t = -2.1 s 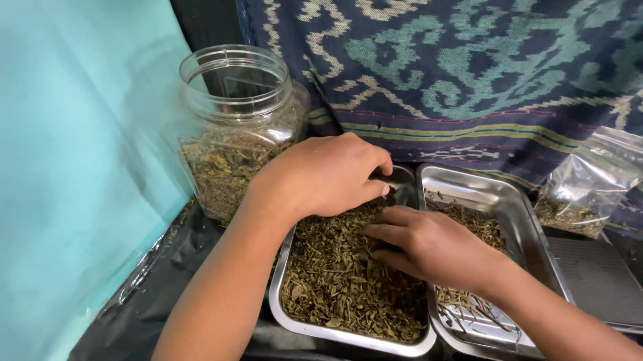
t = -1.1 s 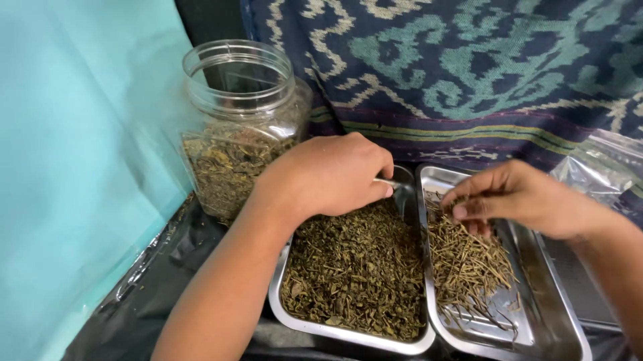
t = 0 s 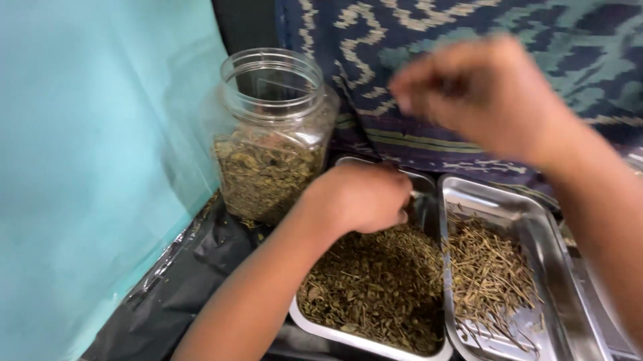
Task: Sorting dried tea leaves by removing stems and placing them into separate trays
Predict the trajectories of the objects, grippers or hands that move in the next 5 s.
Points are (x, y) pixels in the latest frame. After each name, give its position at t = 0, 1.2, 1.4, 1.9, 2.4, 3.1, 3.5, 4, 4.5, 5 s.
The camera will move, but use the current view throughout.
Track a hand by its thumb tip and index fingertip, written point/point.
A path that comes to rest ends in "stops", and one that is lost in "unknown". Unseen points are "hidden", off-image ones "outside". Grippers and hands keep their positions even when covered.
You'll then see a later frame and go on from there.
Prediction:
left hand: (403, 218)/(386, 204) (353, 267)/(362, 256) (346, 284)/(349, 270) (356, 254)/(346, 261) (339, 108)/(340, 124) (384, 263)/(369, 252) (371, 258)/(368, 245) (356, 244)/(350, 255) (378, 226)/(363, 241) (381, 228)/(395, 222)
right hand: (403, 104)/(393, 86) (445, 294)/(437, 271) (446, 298)/(438, 272) (451, 304)/(442, 279) (472, 288)/(460, 263) (465, 299)/(458, 275) (428, 284)/(426, 272) (430, 279)/(425, 272) (492, 274)/(495, 278) (456, 282)/(453, 271)

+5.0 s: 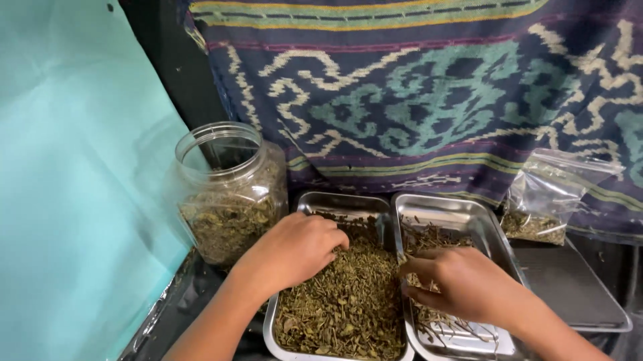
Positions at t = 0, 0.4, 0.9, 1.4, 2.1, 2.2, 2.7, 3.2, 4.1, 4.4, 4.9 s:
left hand: (333, 254)/(346, 246) (330, 249)/(347, 247) (361, 260)/(376, 236) (371, 248)/(363, 243) (232, 135)/(231, 123) (310, 176)/(309, 167) (332, 245)/(327, 239) (323, 255)/(305, 260) (323, 252)/(302, 257) (325, 253)/(304, 257) (328, 252)/(306, 253)
right hand: (406, 290)/(403, 281) (384, 284)/(383, 276) (370, 261)/(368, 258) (376, 250)/(372, 247) (385, 238)/(379, 229) (377, 238)/(373, 229) (366, 262)/(363, 253) (374, 292)/(374, 279) (368, 327)/(367, 317) (363, 308)/(366, 301) (349, 314)/(338, 298)

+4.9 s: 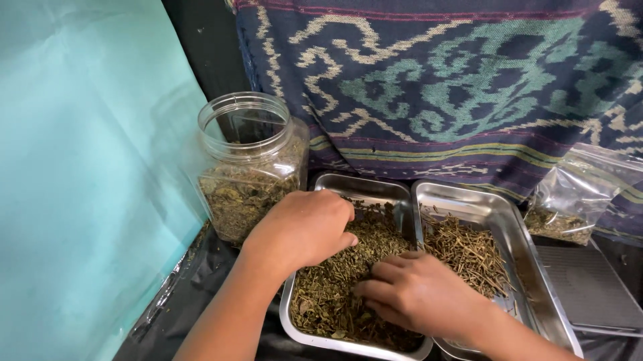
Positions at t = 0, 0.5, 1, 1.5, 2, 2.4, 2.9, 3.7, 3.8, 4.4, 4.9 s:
left hand: (352, 240)/(329, 240) (346, 232)/(328, 237) (347, 235)/(324, 241) (349, 237)/(329, 239) (351, 236)/(329, 238) (351, 238)/(327, 240) (345, 230)/(332, 238) (347, 218)/(335, 234) (349, 219)/(336, 236) (343, 217)/(327, 233) (351, 244)/(341, 249)
right hand: (368, 304)/(357, 287) (340, 276)/(345, 266) (416, 263)/(415, 263) (415, 277)/(410, 263) (394, 269)/(391, 261) (421, 261)/(418, 257) (408, 247)/(405, 232) (333, 215)/(332, 215) (337, 217)/(337, 217) (358, 219)/(358, 234) (406, 237)/(385, 233)

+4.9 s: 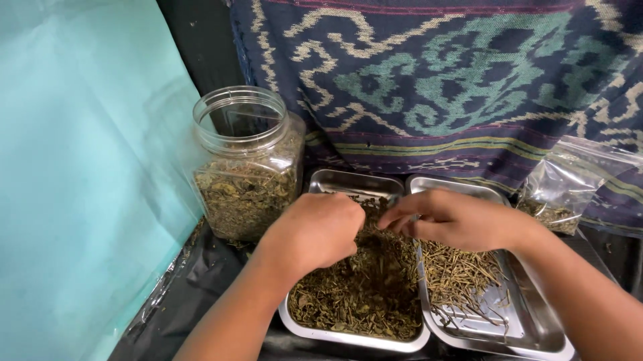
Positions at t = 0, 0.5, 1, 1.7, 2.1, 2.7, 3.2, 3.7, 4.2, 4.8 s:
left hand: (349, 236)/(339, 242) (333, 233)/(332, 244) (348, 248)/(352, 242) (346, 237)/(340, 237) (360, 261)/(353, 253) (354, 244)/(340, 250) (346, 228)/(338, 239) (334, 230)/(334, 247) (335, 230)/(339, 250) (381, 230)/(394, 218)
right hand: (403, 228)/(382, 225) (400, 270)/(382, 247) (379, 276)/(372, 238) (380, 244)/(369, 228) (416, 246)/(406, 233) (396, 238)/(390, 236) (382, 242)/(379, 234) (432, 238)/(424, 239) (452, 246)/(441, 245) (396, 230)/(392, 239)

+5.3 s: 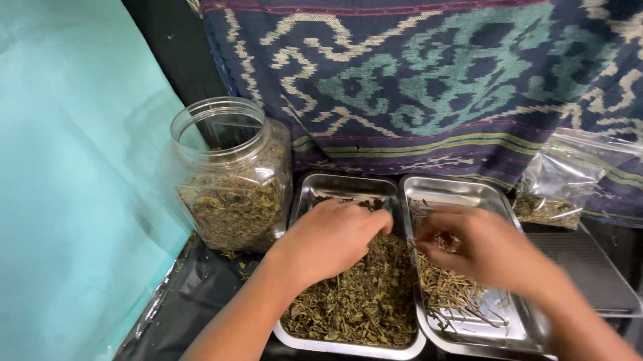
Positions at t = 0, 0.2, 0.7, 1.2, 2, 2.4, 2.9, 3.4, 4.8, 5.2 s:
dried tea leaf piece: hidden hidden hidden (374, 232) (379, 238) (401, 220) (321, 145) (228, 116) hidden hidden
left hand: (349, 235)/(381, 232) (365, 279)/(356, 255) (355, 258)/(341, 264) (373, 242)/(355, 242) (375, 243)/(365, 241) (405, 228)/(403, 215) (316, 149)/(318, 142) (224, 122)/(225, 147) (344, 244)/(331, 246) (334, 244)/(326, 255)
right hand: (422, 250)/(417, 249) (462, 232)/(450, 219) (440, 266)/(426, 246) (430, 288)/(416, 245) (436, 267)/(441, 267) (407, 251)/(401, 244) (456, 234)/(454, 227) (499, 220)/(496, 220) (375, 272)/(371, 253) (377, 276)/(378, 262)

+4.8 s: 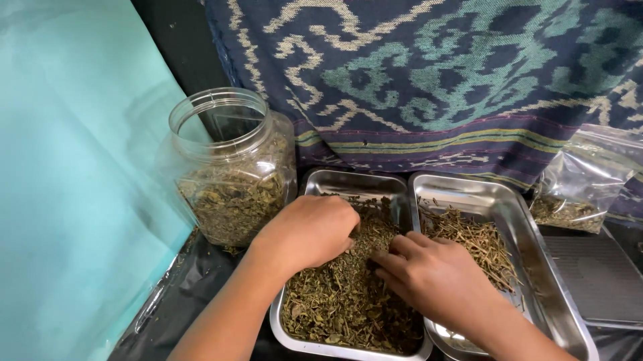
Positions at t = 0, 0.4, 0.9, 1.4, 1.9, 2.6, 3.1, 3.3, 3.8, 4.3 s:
left hand: (348, 245)/(334, 247) (337, 245)/(328, 256) (379, 259)/(368, 249) (311, 129)/(304, 134) (216, 118)/(216, 128) (324, 254)/(318, 259) (329, 244)/(337, 262) (345, 251)/(335, 256) (374, 244)/(373, 240) (362, 230)/(360, 248)
right hand: (380, 275)/(376, 254) (383, 279)/(384, 264) (383, 258)/(388, 249) (393, 266)/(397, 245) (395, 275)/(397, 252) (387, 293)/(382, 261) (394, 292)/(387, 263) stops

